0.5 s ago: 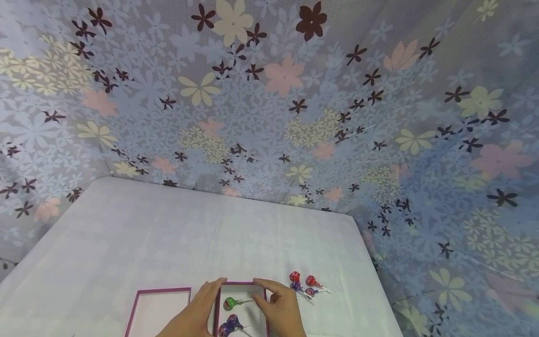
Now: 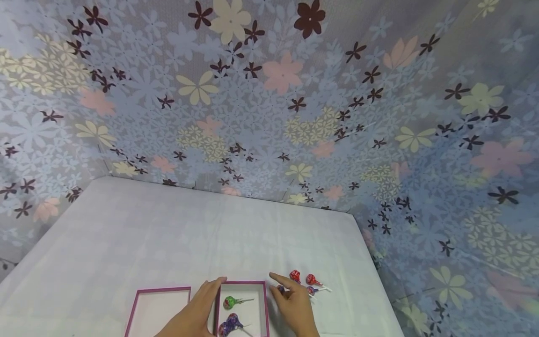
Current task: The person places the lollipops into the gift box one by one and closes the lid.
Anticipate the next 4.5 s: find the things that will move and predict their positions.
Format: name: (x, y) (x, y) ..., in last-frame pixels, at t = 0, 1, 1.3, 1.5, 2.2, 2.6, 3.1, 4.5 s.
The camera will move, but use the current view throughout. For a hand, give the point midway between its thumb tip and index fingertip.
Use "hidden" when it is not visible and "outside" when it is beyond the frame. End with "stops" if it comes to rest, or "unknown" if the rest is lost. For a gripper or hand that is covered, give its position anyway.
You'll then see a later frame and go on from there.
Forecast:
purple lollipop: (280, 289) (280, 289) (281, 290) (281, 290) (281, 290) (280, 291) (280, 291) (272, 282)
right hand: (276, 279) (286, 284) (287, 285) (287, 288) (286, 290) (287, 291) (286, 290) (276, 281)

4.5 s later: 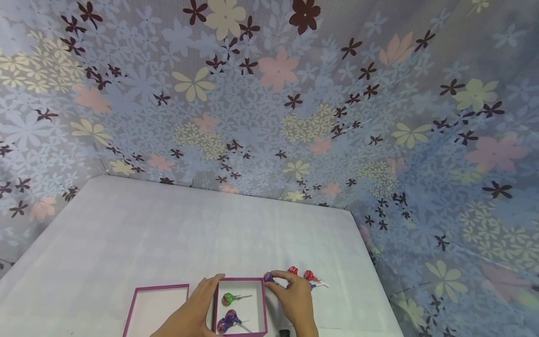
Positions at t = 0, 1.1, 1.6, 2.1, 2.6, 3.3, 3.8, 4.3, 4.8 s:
purple lollipop: (269, 278) (253, 278) (245, 285) (236, 290) (234, 295) (236, 299) stops
right hand: (273, 277) (258, 277) (249, 284) (241, 287) (239, 295) (241, 299) stops

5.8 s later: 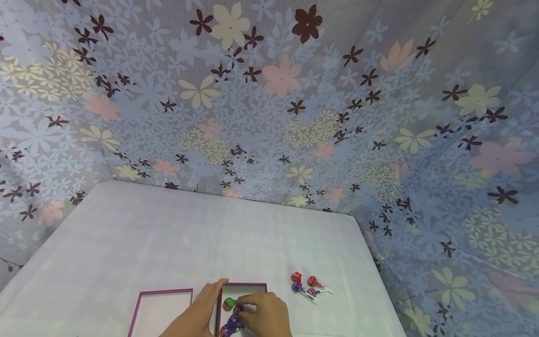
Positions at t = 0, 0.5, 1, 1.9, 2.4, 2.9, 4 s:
right hand: (244, 307) (246, 298) (260, 289) (286, 278) (296, 278) (299, 279) (302, 279)

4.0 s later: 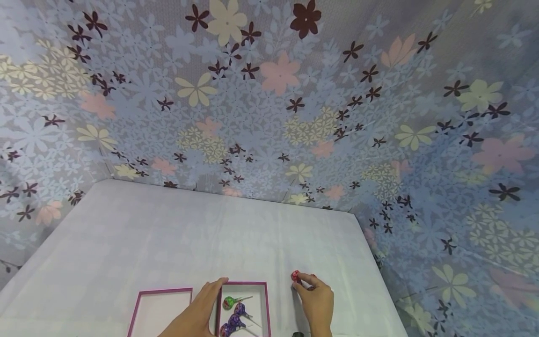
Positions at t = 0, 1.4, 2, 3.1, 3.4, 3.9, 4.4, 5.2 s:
purple lollipop: hidden (298, 288) (298, 288) (286, 283) (282, 282) (281, 280) (275, 281) (268, 286)
right hand: (302, 278) (305, 286) (305, 287) (292, 282) (288, 280) (286, 279) (281, 280) (275, 284)

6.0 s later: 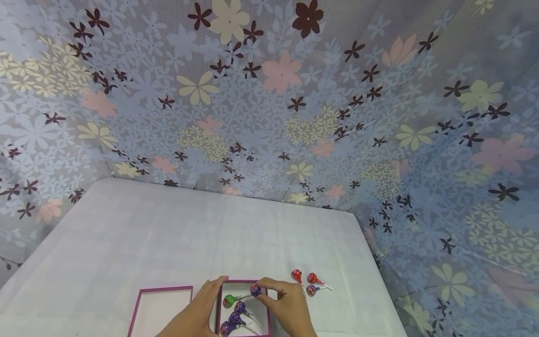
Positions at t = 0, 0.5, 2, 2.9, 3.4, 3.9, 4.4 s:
purple lollipop: (256, 290) (250, 294) (239, 306) (239, 310) stops
right hand: (263, 288) (257, 291) (246, 307) stops

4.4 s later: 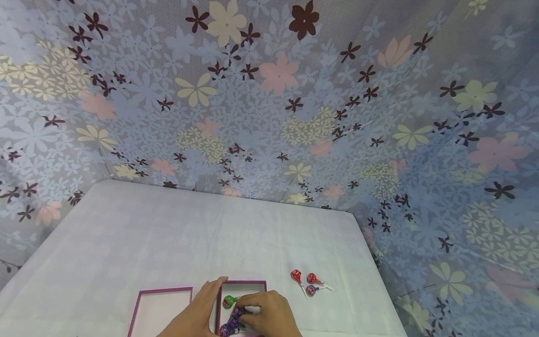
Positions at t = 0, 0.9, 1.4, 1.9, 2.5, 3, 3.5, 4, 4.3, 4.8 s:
right hand: (244, 309) (256, 296) (272, 281) (282, 274) (297, 268) (301, 268) (303, 271) stops

